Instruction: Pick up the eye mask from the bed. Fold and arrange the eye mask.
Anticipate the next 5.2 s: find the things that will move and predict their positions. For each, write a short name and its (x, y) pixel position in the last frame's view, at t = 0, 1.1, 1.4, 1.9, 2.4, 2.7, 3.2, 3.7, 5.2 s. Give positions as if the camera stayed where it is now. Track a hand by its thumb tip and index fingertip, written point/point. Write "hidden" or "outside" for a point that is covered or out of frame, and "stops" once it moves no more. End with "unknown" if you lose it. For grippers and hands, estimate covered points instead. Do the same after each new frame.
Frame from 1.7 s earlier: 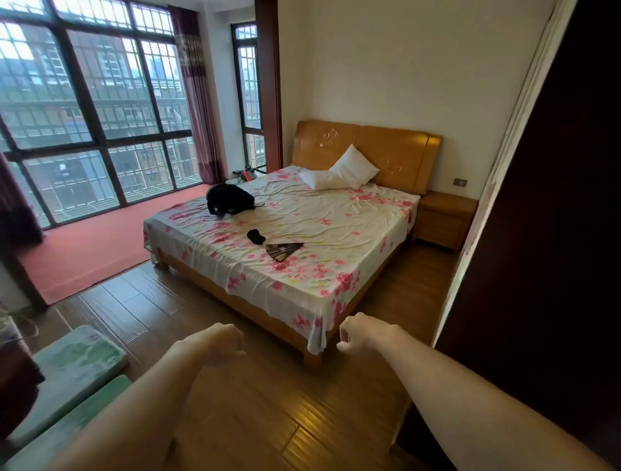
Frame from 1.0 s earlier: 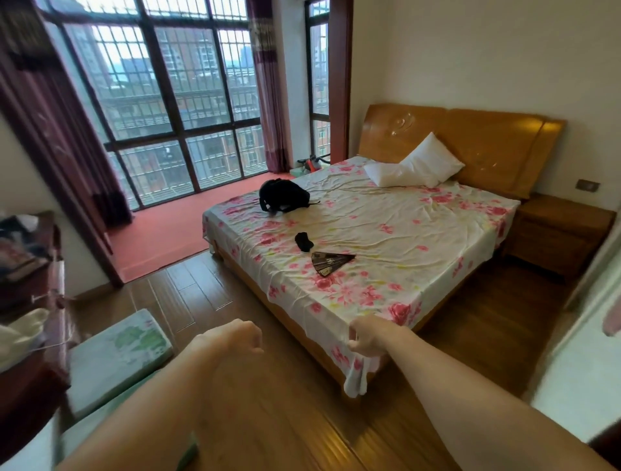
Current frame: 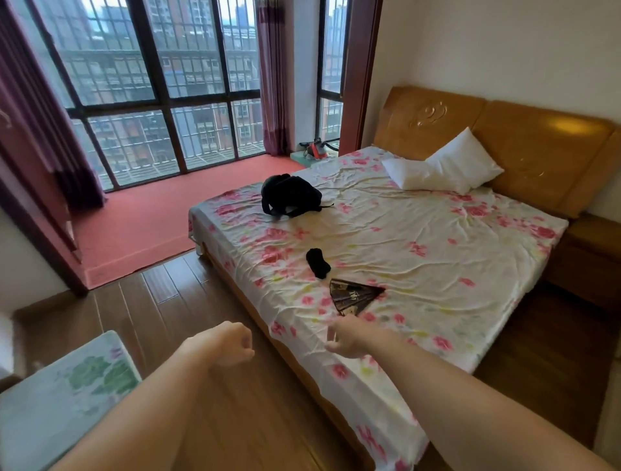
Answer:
black and pale green eye mask: (317, 262) (317, 262) (317, 262) (317, 262) (317, 262) (317, 265) (313, 265) (325, 210) (326, 170)
left hand: (255, 353)/(250, 354) (233, 220)/(231, 222) (242, 210)/(242, 213) (275, 208)/(274, 212) (302, 244)/(306, 243) (314, 254)/(318, 248) (311, 254)/(312, 255) (321, 192)/(324, 202) (318, 160)/(326, 170)
right hand: (325, 343)/(334, 344) (283, 226)/(294, 231) (275, 217)/(284, 224) (314, 227)/(320, 234) (320, 255)/(326, 262) (319, 262)/(330, 267) (316, 262)/(322, 268) (332, 209)/(328, 213) (328, 155)/(336, 157)

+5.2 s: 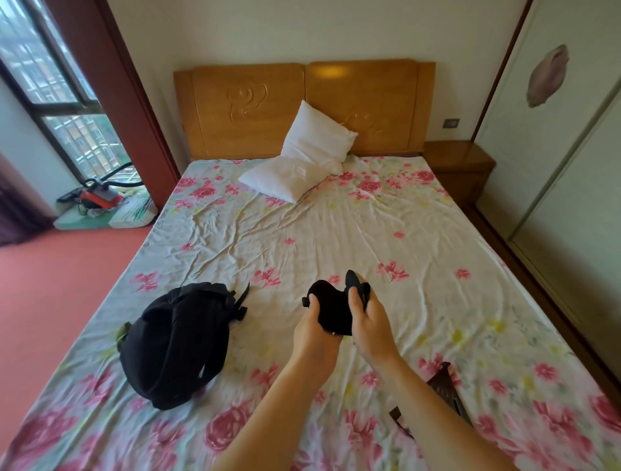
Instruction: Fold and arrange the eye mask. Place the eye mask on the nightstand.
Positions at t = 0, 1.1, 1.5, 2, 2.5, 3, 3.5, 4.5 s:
black and pale green eye mask: (337, 306) (322, 319) (331, 311) (395, 355) (521, 456) outside outside outside
left hand: (312, 300)/(328, 301) (319, 297)/(327, 295) (322, 289)/(327, 290) (372, 326)/(387, 340) (510, 410)/(510, 434) outside outside outside
right hand: (351, 288)/(351, 273) (324, 304)/(321, 286) (346, 295)/(349, 287) (421, 344)/(421, 340) (572, 449)/(551, 457) outside outside outside

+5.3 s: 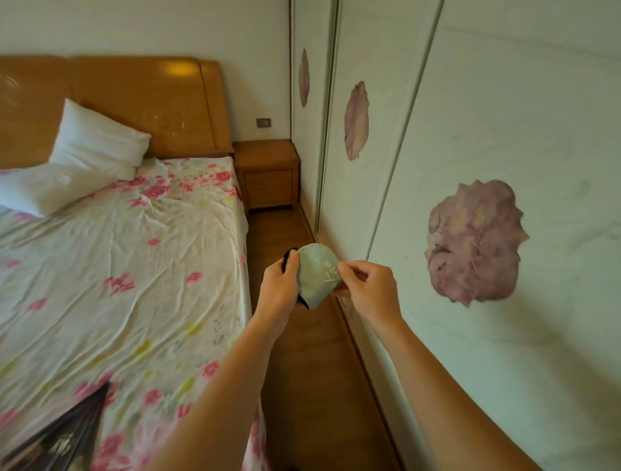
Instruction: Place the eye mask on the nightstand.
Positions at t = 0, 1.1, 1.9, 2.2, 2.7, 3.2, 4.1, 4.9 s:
black and pale green eye mask: (314, 274) (271, 162) (262, 120) (261, 104) (256, 94) (252, 88) (251, 85) (259, 122)
left hand: (295, 250)/(307, 259) (259, 149)/(260, 158) (255, 108)/(257, 116) (260, 94)/(258, 101) (256, 86)/(252, 91) (253, 82)/(249, 85) (250, 80)/(245, 81) (258, 120)/(255, 123)
right hand: (342, 267)/(339, 265) (283, 153)/(280, 155) (272, 114)/(270, 114) (269, 99)/(266, 100) (262, 89)/(261, 87) (259, 84)/(258, 83) (257, 82)/(256, 81) (262, 117)/(262, 120)

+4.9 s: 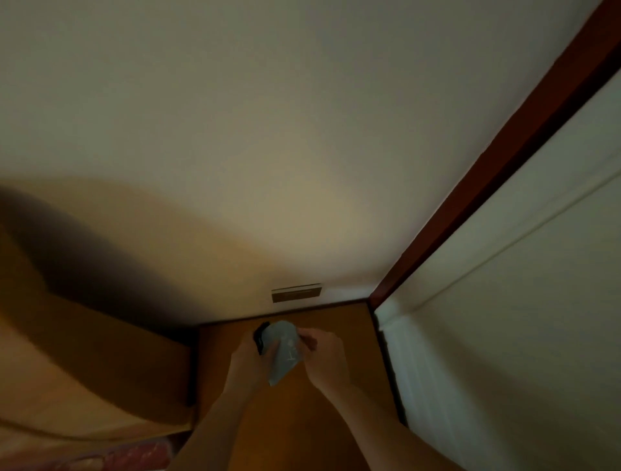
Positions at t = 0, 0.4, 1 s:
black and pale green eye mask: (279, 350) (291, 358) (292, 369)
left hand: (276, 337)/(263, 332) (286, 349)/(272, 342) (286, 362)/(271, 349)
right hand: (292, 335)/(290, 335) (300, 347)/(295, 348) (305, 358)/(300, 361)

